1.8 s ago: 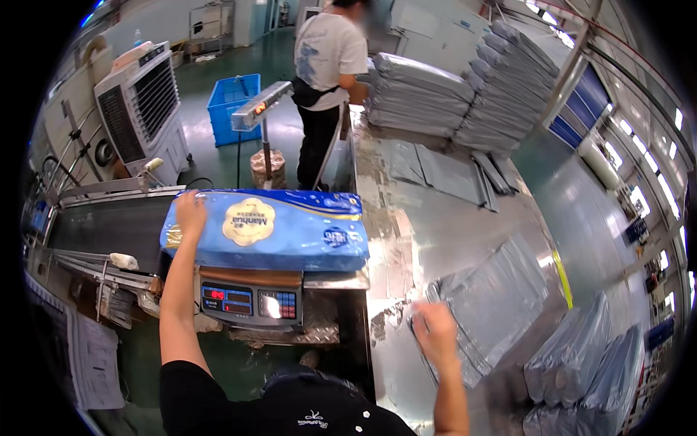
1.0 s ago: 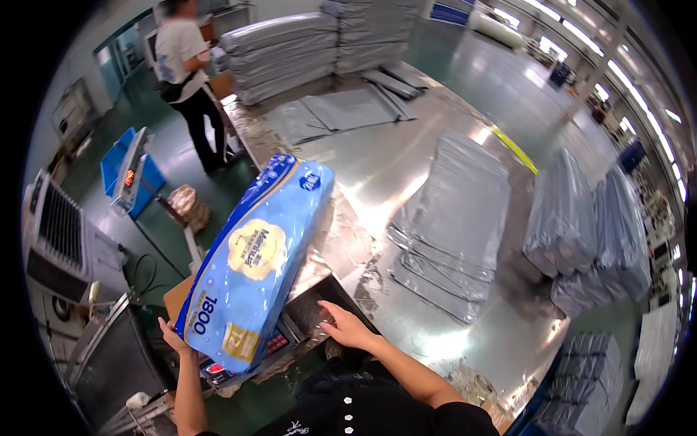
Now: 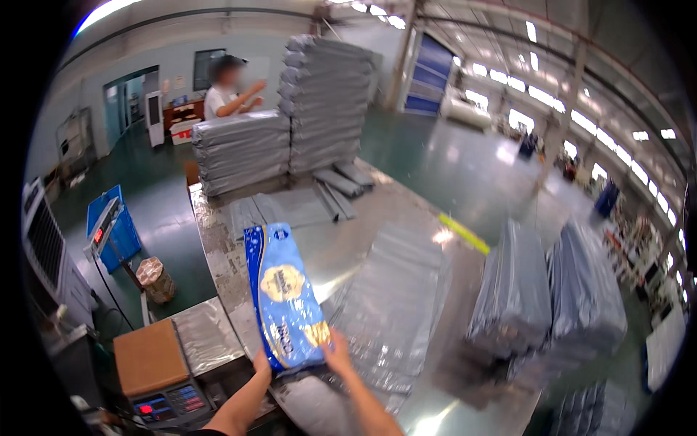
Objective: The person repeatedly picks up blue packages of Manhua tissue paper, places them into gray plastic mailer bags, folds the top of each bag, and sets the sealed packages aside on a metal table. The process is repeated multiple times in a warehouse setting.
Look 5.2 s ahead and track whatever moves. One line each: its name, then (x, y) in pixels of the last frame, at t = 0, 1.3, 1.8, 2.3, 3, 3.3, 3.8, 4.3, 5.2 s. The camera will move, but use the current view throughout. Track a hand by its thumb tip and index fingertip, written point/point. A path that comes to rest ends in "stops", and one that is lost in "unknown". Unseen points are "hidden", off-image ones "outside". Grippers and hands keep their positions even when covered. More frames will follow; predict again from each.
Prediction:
blue Manhua tissue pack: (285, 296) outside hidden hidden (376, 360) (376, 360) hidden hidden hidden
gray plastic mailer bag: (399, 292) (399, 292) (400, 298) (396, 286) (405, 283) (393, 328) (385, 340) stops
left hand: (262, 344)/(268, 346) (368, 364)/(367, 362) (385, 321)/(381, 319) (363, 302)/(363, 298) (367, 306)/(362, 304) (333, 360)/(332, 356) (316, 379)/(312, 377) (314, 410)/(305, 401) (296, 408)/(299, 411)
right hand: (322, 343)/(330, 327) outside unknown

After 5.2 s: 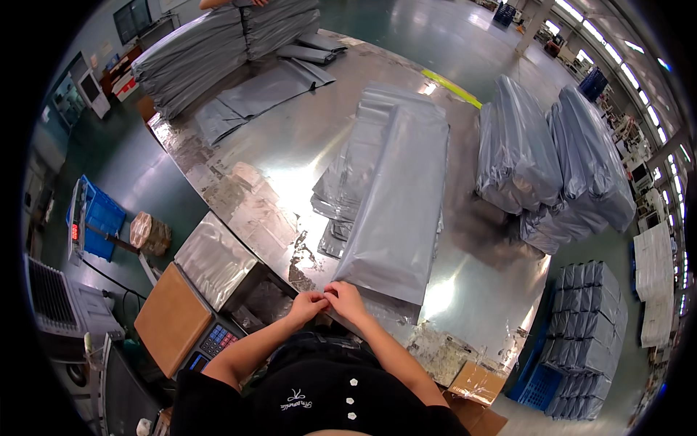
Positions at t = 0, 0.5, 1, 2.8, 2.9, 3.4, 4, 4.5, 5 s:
gray plastic mailer bag: (397, 202) (397, 205) (398, 209) (411, 197) (428, 186) (527, 139) stops
left hand: (327, 300)/(330, 302) (329, 302)/(333, 304) (314, 306)/(313, 304) (366, 232)/(369, 222) (389, 227)/(390, 213) (515, 169)/(509, 152) (376, 282)/(372, 282) (393, 292)/(391, 289) (407, 309)/(405, 307)
right hand: (326, 294)/(327, 289) (338, 294)/(339, 292) (484, 381)/(486, 382) (443, 268)/(440, 255) (471, 265)/(470, 246) (572, 201)/(577, 205) (440, 302)/(444, 303) (432, 306)/(439, 305) (425, 308)/(431, 306)

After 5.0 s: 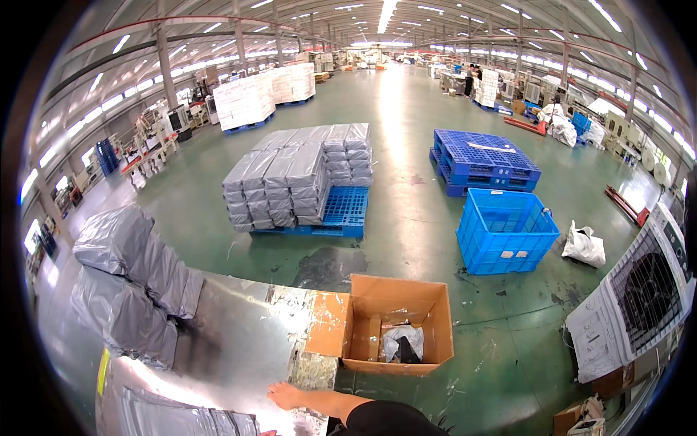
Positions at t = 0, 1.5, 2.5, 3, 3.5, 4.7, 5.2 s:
left hand: (271, 435)/(275, 432) outside unknown

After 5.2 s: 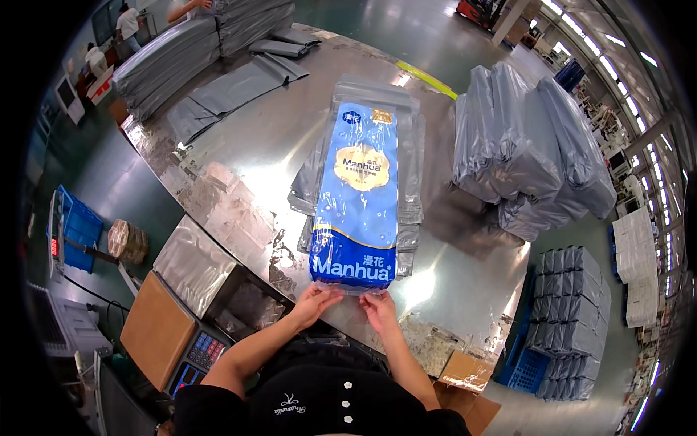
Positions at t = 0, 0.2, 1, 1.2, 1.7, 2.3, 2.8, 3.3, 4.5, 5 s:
blue Manhua tissue pack: (358, 193) (357, 198) (405, 253) (404, 246) (381, 236) (369, 267) (369, 267) hidden hidden hidden
gray plastic mailer bag: (409, 169) (409, 169) (371, 134) (373, 138) (384, 126) (385, 150) (366, 218) (380, 188) (376, 195) (374, 196)
left hand: (328, 290)/(330, 289) (324, 303)/(329, 303) (354, 207)/(357, 197) (351, 184)/(353, 177) (359, 164)/(354, 163) (341, 188)/(339, 184) (305, 314)/(306, 313) (315, 286)/(312, 295) (312, 296)/(316, 300) (318, 294)/(320, 298)
right hand: (367, 295)/(374, 289) (369, 309)/(372, 300) (457, 228)/(463, 224) (445, 186)/(452, 184) (394, 159)/(401, 151) (419, 203)/(418, 201) (392, 321)/(393, 316) (407, 290)/(415, 297) (336, 294)/(338, 291) (330, 294)/(333, 292)

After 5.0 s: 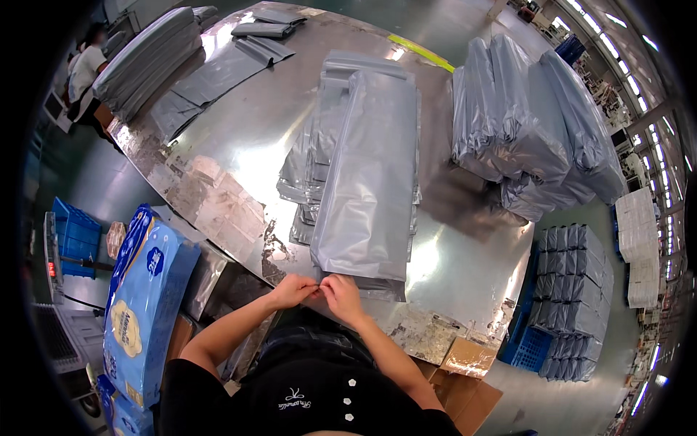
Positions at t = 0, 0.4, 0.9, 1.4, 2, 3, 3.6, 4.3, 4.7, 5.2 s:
gray plastic mailer bag: (368, 180) (363, 188) (369, 186) (363, 204) (357, 185) (549, 113) (537, 86) stops
blue Manhua tissue pack: (144, 305) (144, 305) (144, 305) (144, 305) (144, 305) (144, 305) (144, 305) (295, 188) (376, 237) (355, 229)
left hand: (313, 288)/(316, 291) (284, 293)/(286, 290) (304, 262)/(309, 259) (284, 295)/(286, 289) (299, 243)/(303, 238) (565, 142)/(575, 117) (261, 127)/(256, 102) (291, 248)/(287, 246) (336, 183)/(333, 179) (340, 133)/(337, 130)
right hand: (324, 288)/(328, 285) (478, 400)/(478, 402) (414, 293)/(405, 282) (418, 312)/(417, 308) (373, 264)/(383, 257) (524, 155)/(511, 160) (454, 205)/(447, 206) (350, 217)/(356, 194) (397, 279)/(405, 267) (398, 154)/(402, 149)

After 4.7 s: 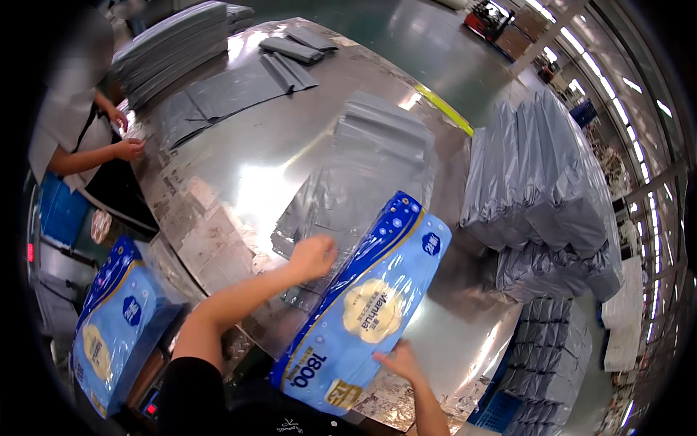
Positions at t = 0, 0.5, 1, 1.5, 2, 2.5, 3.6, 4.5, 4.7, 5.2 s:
blue Manhua tissue pack: (365, 307) (343, 308) (334, 299) (334, 299) (334, 299) hidden hidden hidden hidden hidden
gray plastic mailer bag: (372, 180) (384, 168) (383, 167) (378, 175) (352, 260) (380, 251) (374, 255) (369, 272) (361, 275) (375, 251)
left hand: (334, 252)/(332, 246) (348, 191)/(346, 187) (327, 195)/(325, 192) (324, 211)/(321, 206) (259, 340)/(263, 335) (292, 337)/(290, 342) (267, 341)/(270, 339) (260, 350)/(263, 346) (265, 341)/(262, 341) (318, 306)/(305, 290)
right hand: (378, 354)/(388, 340) (406, 229)/(410, 224) (425, 212)/(428, 206) (397, 231)/(397, 229) (358, 367)/(361, 364) (391, 358)/(393, 363) (424, 417)/(430, 417) (400, 388)/(397, 384) (389, 372)/(390, 376) (393, 335)/(393, 316)

